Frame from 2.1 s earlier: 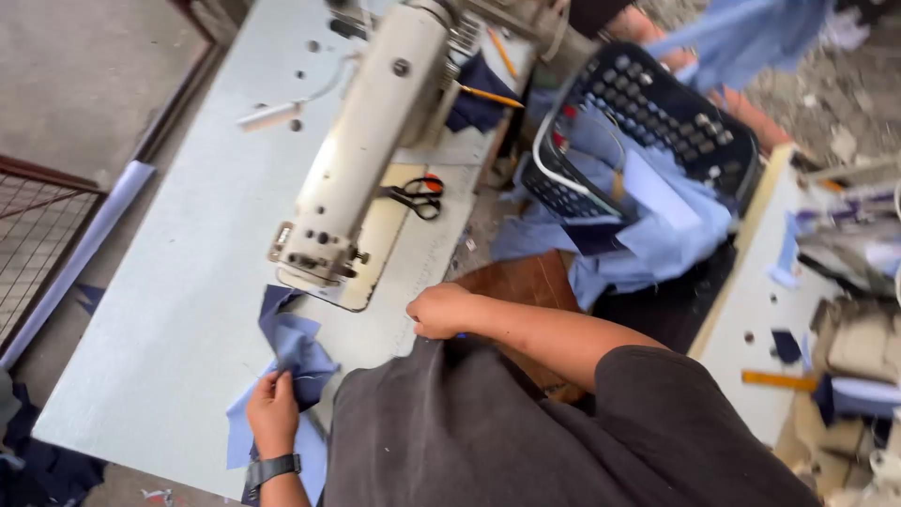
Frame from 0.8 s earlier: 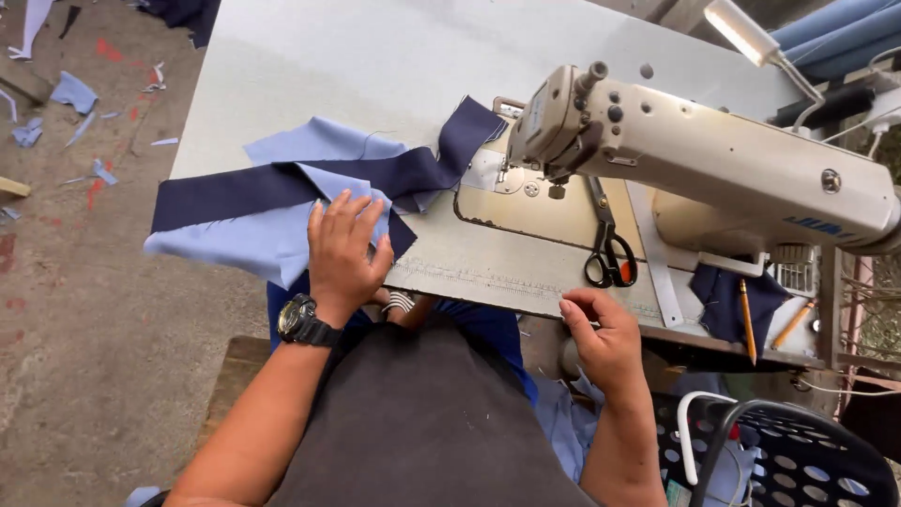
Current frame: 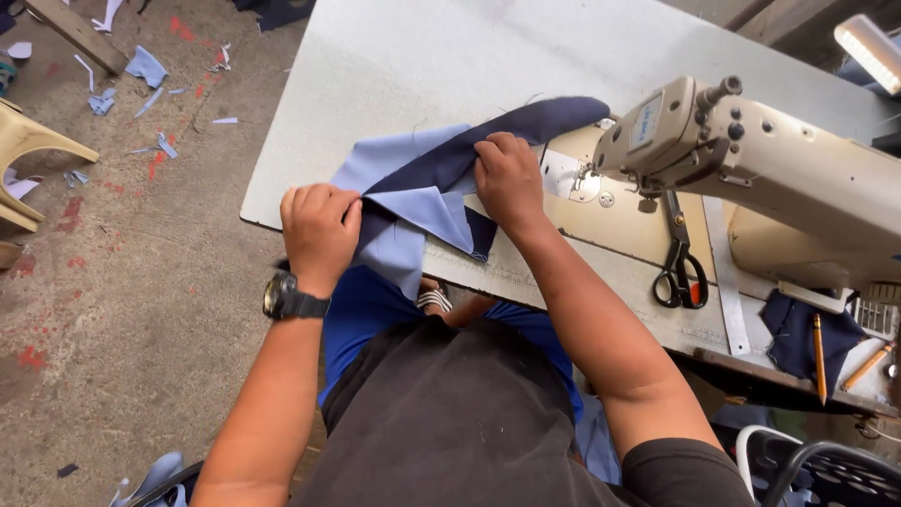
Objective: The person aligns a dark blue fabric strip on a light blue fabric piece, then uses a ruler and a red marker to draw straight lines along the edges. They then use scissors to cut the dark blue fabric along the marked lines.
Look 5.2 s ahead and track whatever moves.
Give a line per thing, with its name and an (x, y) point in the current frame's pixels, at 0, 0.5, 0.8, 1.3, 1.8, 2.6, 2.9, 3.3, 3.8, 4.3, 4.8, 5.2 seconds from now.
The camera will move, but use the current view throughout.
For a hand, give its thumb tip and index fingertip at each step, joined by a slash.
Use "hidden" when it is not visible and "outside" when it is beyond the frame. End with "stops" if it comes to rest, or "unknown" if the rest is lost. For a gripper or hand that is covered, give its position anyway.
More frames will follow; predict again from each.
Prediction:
light blue spotted fabric piece with dark blue strip: (394, 232) (379, 279) (408, 337) (503, 322) (520, 261) (498, 228) (496, 230) (490, 230) (489, 218) (475, 179) (520, 117) (520, 117)
light blue fabric piece with dark blue strip: (458, 152) (433, 135) (433, 135) (433, 135) (433, 135) (433, 135) (433, 135) (433, 135) (380, 86) (362, 144) (390, 168) (403, 203)
left hand: (356, 200)/(355, 201) (359, 286)/(355, 292) (395, 345)/(393, 343) (411, 288)/(419, 287) (464, 171)/(460, 170) (520, 217)/(511, 181) (514, 217)/(503, 179) (500, 194)/(488, 163) (357, 144)/(339, 111) (386, 217)/(374, 202) (402, 204)/(415, 183) (374, 142)/(373, 126)
right hand: (481, 155)/(478, 148) (393, 262)/(389, 222) (461, 327)/(444, 319) (627, 341)/(612, 335) (639, 308)/(631, 300) (568, 297)/(576, 286) (598, 315)/(602, 317) (582, 308)/(590, 297) (472, 262)/(499, 223) (441, 217)/(474, 168) (453, 162)/(461, 167) (445, 258)/(464, 227)

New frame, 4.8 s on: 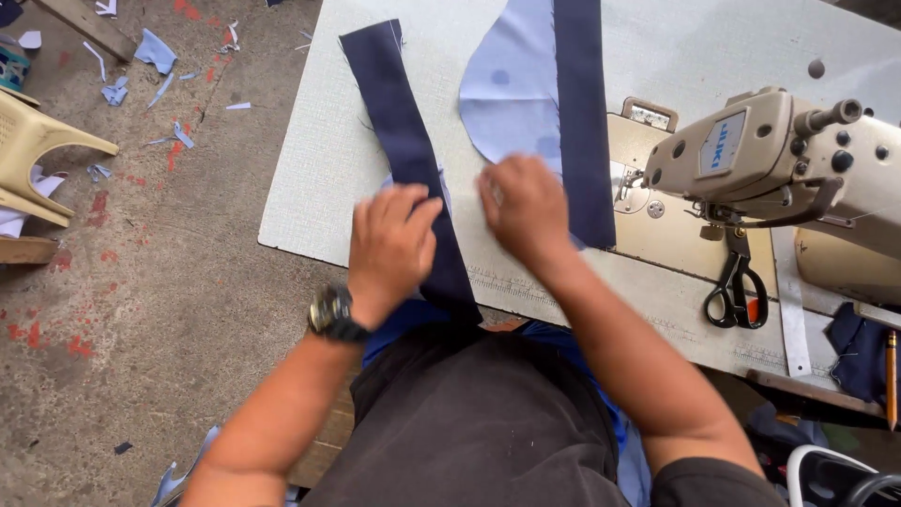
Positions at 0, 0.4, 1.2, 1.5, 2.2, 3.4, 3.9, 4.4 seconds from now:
light blue fabric piece with dark blue strip: (411, 183) (427, 218) (335, 263) (400, 204) (426, 188) (463, 205) stops
steel ruler: (790, 289) (790, 289) (790, 289) (790, 289) (790, 289) (796, 271) (771, 287) (806, 271)
left hand: (425, 230)/(440, 207) (392, 155)/(391, 137) (149, 138)/(161, 130) (335, 64)/(332, 2) (471, 146)/(444, 98) (503, 171)/(479, 117) unknown
right hand: (482, 179)/(490, 183) (473, 282)/(494, 249) (490, 332)/(485, 318) (509, 280)/(513, 251) (510, 310)/(517, 289) (787, 334)/(800, 324) (755, 334)/(786, 308) (766, 336)/(796, 320)

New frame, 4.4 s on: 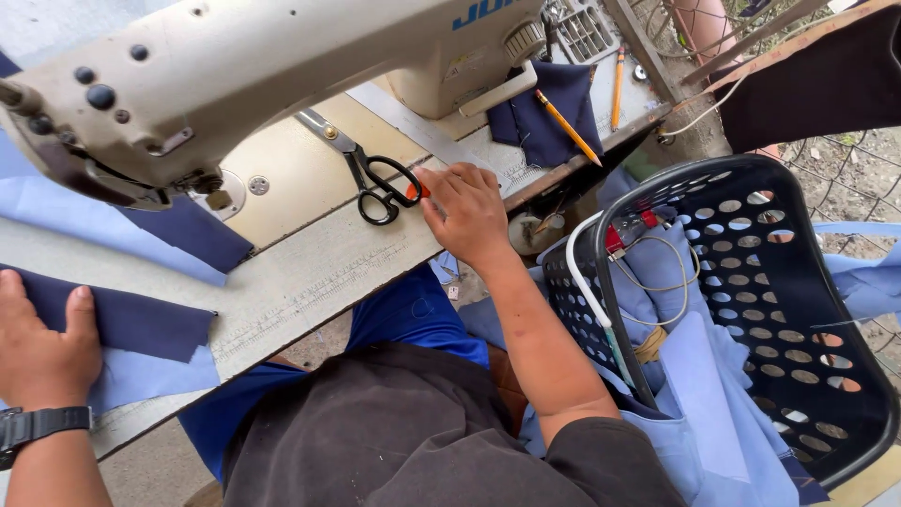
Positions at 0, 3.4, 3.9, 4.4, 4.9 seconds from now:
light blue fabric piece with dark blue strip: (99, 338) (8, 342) outside stops
steel ruler: (391, 127) (399, 184) (236, 364) outside outside
red tailor's chalk marker: (417, 190) hidden hidden hidden (230, 335)
left hand: (80, 291)/(6, 274) (101, 304)/(15, 288) (48, 358)/outside (8, 420)/(22, 396) (48, 397)/(64, 378)
right hand: (426, 201)/(419, 172) (445, 257)/(449, 261) (334, 365)/(342, 371) (199, 401)/(199, 387) (225, 346)/(201, 331)

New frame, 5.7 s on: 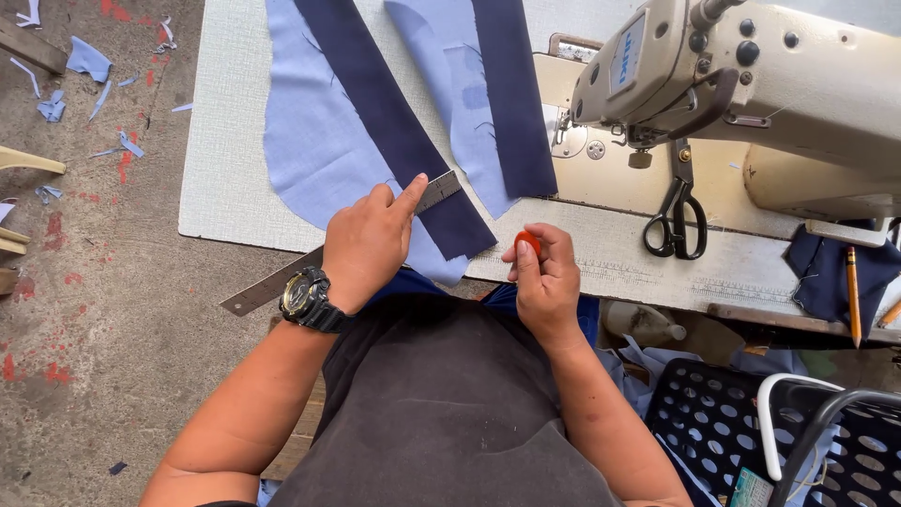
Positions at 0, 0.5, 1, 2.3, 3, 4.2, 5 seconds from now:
light blue fabric piece with dark blue strip: (352, 127) (352, 127) (352, 127) (352, 127) (352, 127) (352, 127) (383, 159)
steel ruler: (342, 242) (342, 245) (344, 245) (343, 247) (354, 276) (367, 277) (323, 221)
red tailor's chalk marker: (527, 245) (478, 206) (452, 201) (450, 197) (510, 262) (470, 230) (454, 295)
left hand: (405, 212)/(419, 179) (406, 213)/(421, 181) (403, 212)/(419, 181) (402, 212)/(418, 181) (412, 238)/(431, 208) (424, 243)/(441, 211) (383, 184)/(397, 151)
right hand: (525, 244)/(526, 229) (480, 209)/(480, 202) (452, 208)/(451, 194) (451, 205)/(450, 190) (516, 264)/(517, 262) (474, 240)/(475, 235) (462, 300)/(463, 295)

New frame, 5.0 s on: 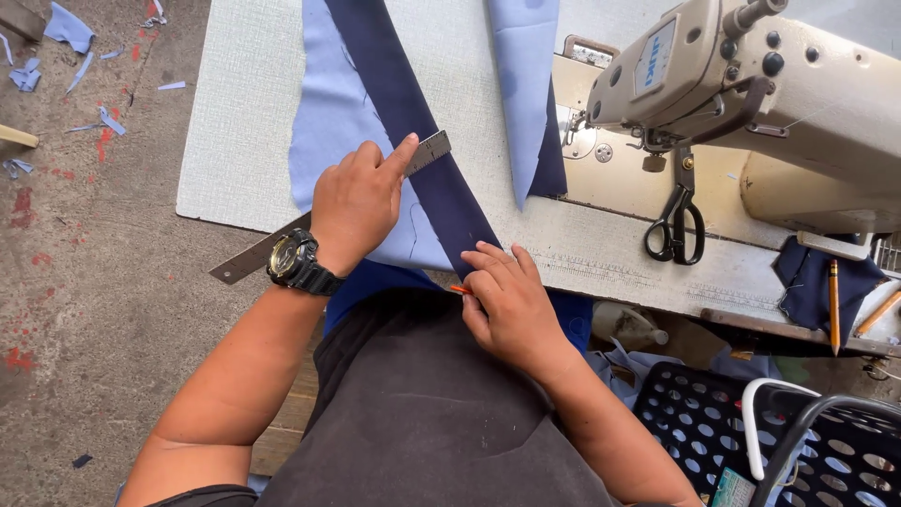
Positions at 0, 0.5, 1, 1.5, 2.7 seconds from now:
steel ruler: (331, 207) (327, 202) (322, 198) (326, 203) (309, 183)
red tailor's chalk marker: (460, 289) (459, 234) (438, 157) (439, 175) (443, 267)
left hand: (394, 173)/(410, 140) (391, 171)/(408, 137) (387, 169)/(406, 135) (388, 173)/(407, 136) (375, 154)/(394, 118)
right hand: (468, 294)/(470, 289) (464, 238)/(465, 237) (441, 165)/(441, 160) (442, 180)/(446, 177) (450, 270)/(452, 268)

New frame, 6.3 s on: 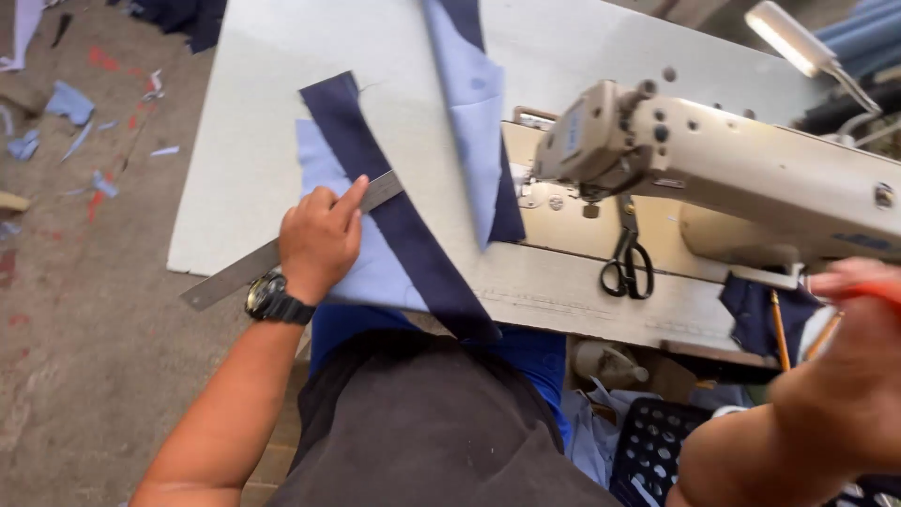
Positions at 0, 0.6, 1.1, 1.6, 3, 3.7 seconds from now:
steel ruler: (293, 241) (283, 228) (277, 207) (274, 203) (272, 206) (281, 239)
red tailor's chalk marker: hidden hidden (430, 324) (423, 314) (377, 168) (390, 278)
left hand: (354, 211)/(365, 181) (343, 199)/(355, 168) (343, 183)/(357, 154) (340, 181)/(353, 152) (337, 181)/(352, 148) (341, 205)/(355, 175)

